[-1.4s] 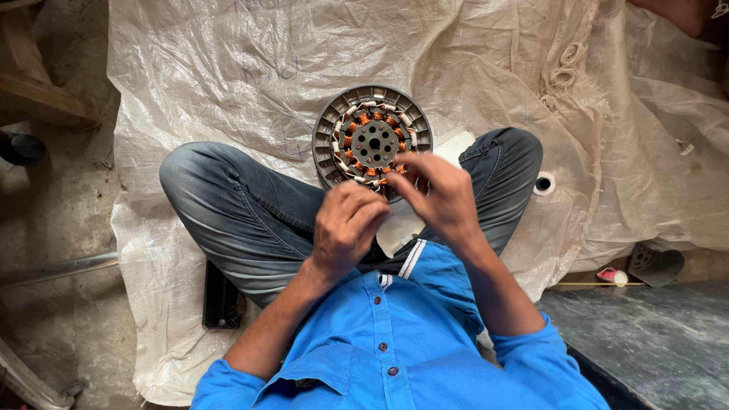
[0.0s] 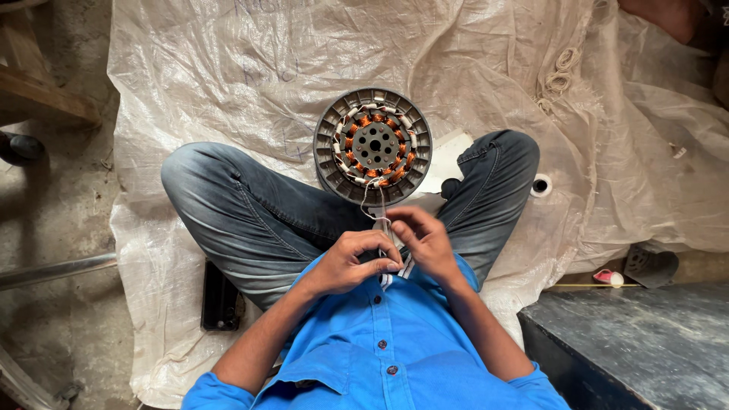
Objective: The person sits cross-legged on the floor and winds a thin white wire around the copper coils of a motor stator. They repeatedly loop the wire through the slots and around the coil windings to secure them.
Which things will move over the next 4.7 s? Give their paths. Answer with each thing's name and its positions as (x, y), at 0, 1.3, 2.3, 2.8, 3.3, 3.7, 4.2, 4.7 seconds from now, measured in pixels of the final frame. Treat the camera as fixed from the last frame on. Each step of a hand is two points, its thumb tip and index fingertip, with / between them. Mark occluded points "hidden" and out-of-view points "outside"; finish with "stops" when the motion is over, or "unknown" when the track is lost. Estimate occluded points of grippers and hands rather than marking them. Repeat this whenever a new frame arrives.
thin white wire: (374, 214) (322, 215) (387, 220) (402, 191) (384, 186) (376, 156) (360, 152) (362, 149)
left hand: (395, 268)/(396, 263) (364, 223)/(374, 220) (388, 263)/(399, 256) (370, 232)/(378, 221) (369, 212)/(377, 202) (357, 137)/(359, 118) (371, 192)/(381, 177) (369, 193)/(381, 182)
right hand: (397, 226)/(390, 216) (411, 199)/(413, 195) (428, 228)/(433, 220) (454, 262)/(457, 240) (386, 208)/(386, 201) (396, 198)/(398, 194) stops

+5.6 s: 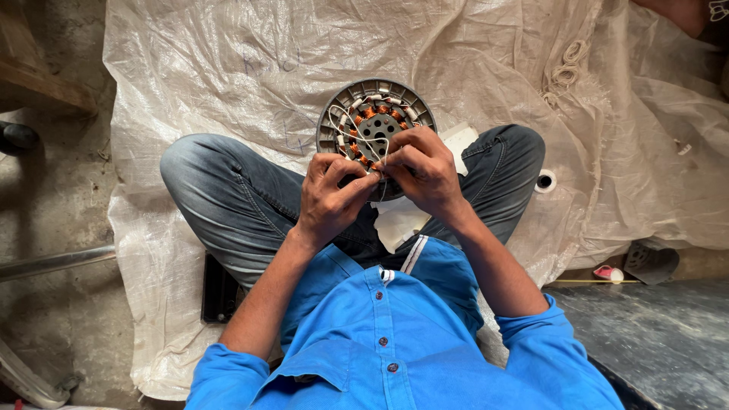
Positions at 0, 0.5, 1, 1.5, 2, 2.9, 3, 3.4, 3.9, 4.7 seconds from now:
thin white wire: (362, 143) (365, 141) (370, 146) (507, 229) (404, 194) (399, 206) (395, 211) (389, 216) (376, 216) (480, 235)
motor stator with copper coils: (380, 137) (380, 137) (379, 139) (380, 138) (380, 148) (379, 142) (378, 142) (380, 145) (386, 149) (393, 147)
left hand: (372, 186)/(377, 177) (371, 190)/(387, 171) (375, 190)/(384, 173) (373, 188)/(383, 174) (374, 196)/(384, 180) (365, 193)/(386, 183) (365, 194)/(384, 182) (361, 193)/(382, 185) (368, 194)/(371, 181) (403, 265)/(406, 257)
right hand: (380, 168)/(391, 161) (393, 162)/(406, 151) (386, 200)/(393, 197) (677, 307)/(647, 298) (409, 210)/(422, 195) (409, 219)/(398, 218) (404, 228)/(391, 222) (397, 236)/(384, 229) (383, 239)/(372, 229) (597, 204)/(599, 198)

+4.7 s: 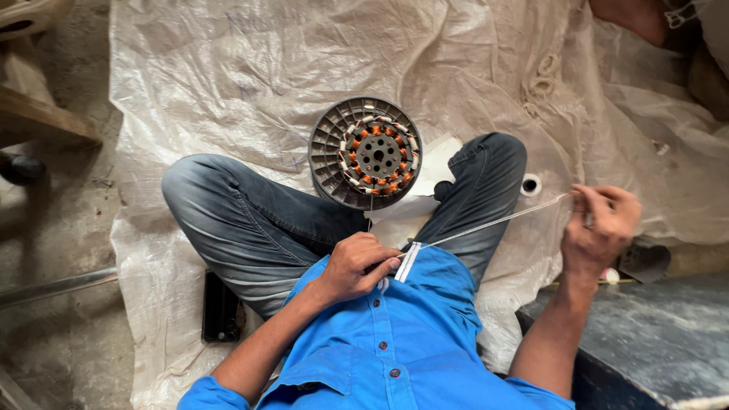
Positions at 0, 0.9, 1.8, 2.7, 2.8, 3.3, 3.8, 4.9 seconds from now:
thin white wire: (467, 231) (369, 229) (369, 238) (372, 217) (371, 215) (366, 212) (363, 217) (357, 203)
left hand: (395, 264)/(398, 256) (361, 225)/(367, 224) (368, 230)/(379, 221) (371, 235)/(376, 236) (363, 229)/(369, 233) (357, 226)/(362, 230) (361, 248)/(363, 249) (375, 229)/(373, 220)
right hand: (575, 193)/(576, 188) (405, 256)/(385, 248) (401, 233)/(404, 222) (395, 230)/(402, 223) (393, 239)/(397, 230) (402, 181)/(408, 174) (391, 174)/(396, 171) (370, 205)/(376, 186)

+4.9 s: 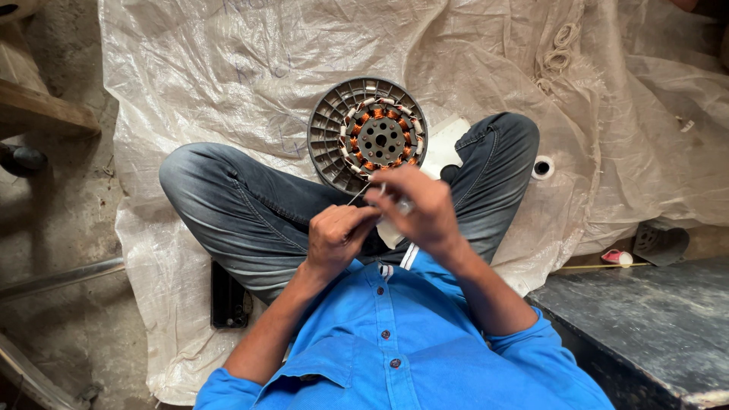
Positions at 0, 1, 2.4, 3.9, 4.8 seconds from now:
thin white wire: (358, 196) (373, 222) (383, 186) (378, 158) (376, 151)
left hand: (376, 222)/(374, 213) (379, 276)/(382, 270) (378, 191)/(394, 196) (374, 192)/(375, 177) (372, 190)/(378, 175)
right hand: (370, 199)/(376, 179) (381, 250)/(374, 238) (383, 204)/(385, 193) (389, 188)/(389, 180) (387, 163)/(393, 157)

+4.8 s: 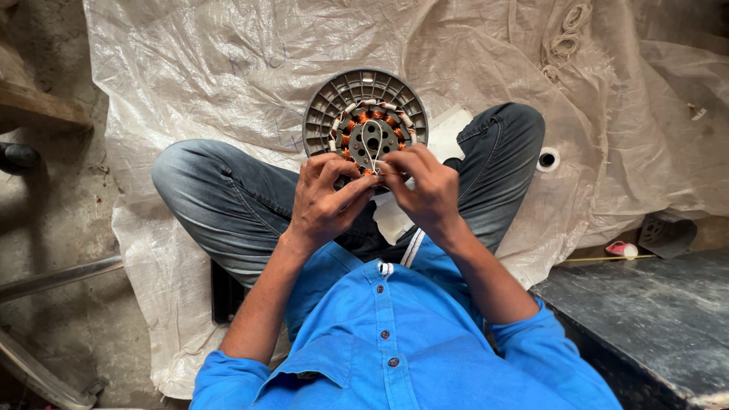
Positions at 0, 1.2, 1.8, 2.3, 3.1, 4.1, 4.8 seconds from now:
thin white wire: (372, 154) (377, 186) (377, 196) (377, 217) (368, 227) (376, 231) (373, 203)
left hand: (369, 193)/(375, 178) (369, 194)/(371, 179) (370, 197)/(371, 180) (366, 199)/(368, 184) (361, 195)/(362, 181) (366, 206)/(369, 192) (408, 262)/(393, 227)
right hand: (384, 166)/(390, 160) (412, 224)/(426, 196) (375, 205)/(383, 196) (385, 228)/(380, 228) (364, 268)/(373, 264) (365, 275)/(382, 270) (392, 229)/(389, 200)

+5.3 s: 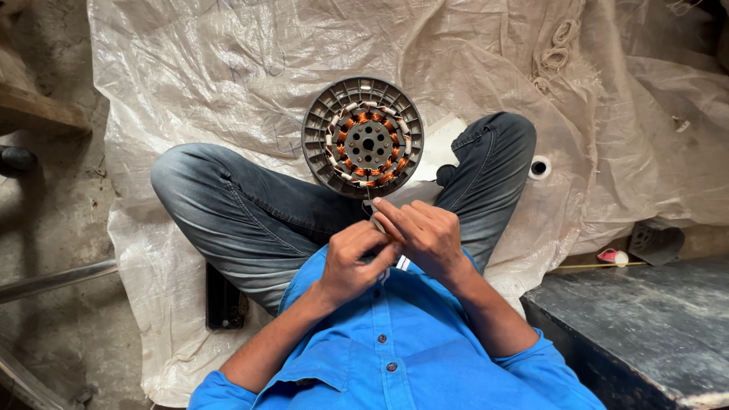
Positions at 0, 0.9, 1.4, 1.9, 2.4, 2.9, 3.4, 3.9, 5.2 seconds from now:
thin white wire: (369, 203) (371, 207) (367, 196) (367, 192) (363, 187) (369, 194) (363, 226) (342, 230) (360, 212)
left hand: (398, 247)/(389, 243) (371, 230)/(383, 231) (363, 210)/(357, 203) (367, 196)/(361, 195) (360, 192)/(357, 184) (368, 210)/(369, 201) (385, 271)/(392, 254) (376, 260)/(382, 266) (348, 242)/(365, 245)
right hand: (378, 214)/(377, 194) (398, 215)/(406, 210) (407, 180)/(411, 176) (397, 169)/(403, 164) (381, 150)/(384, 146) (377, 183)/(384, 166) (371, 280)/(362, 269) (391, 233)/(385, 228) (436, 190)/(447, 182)

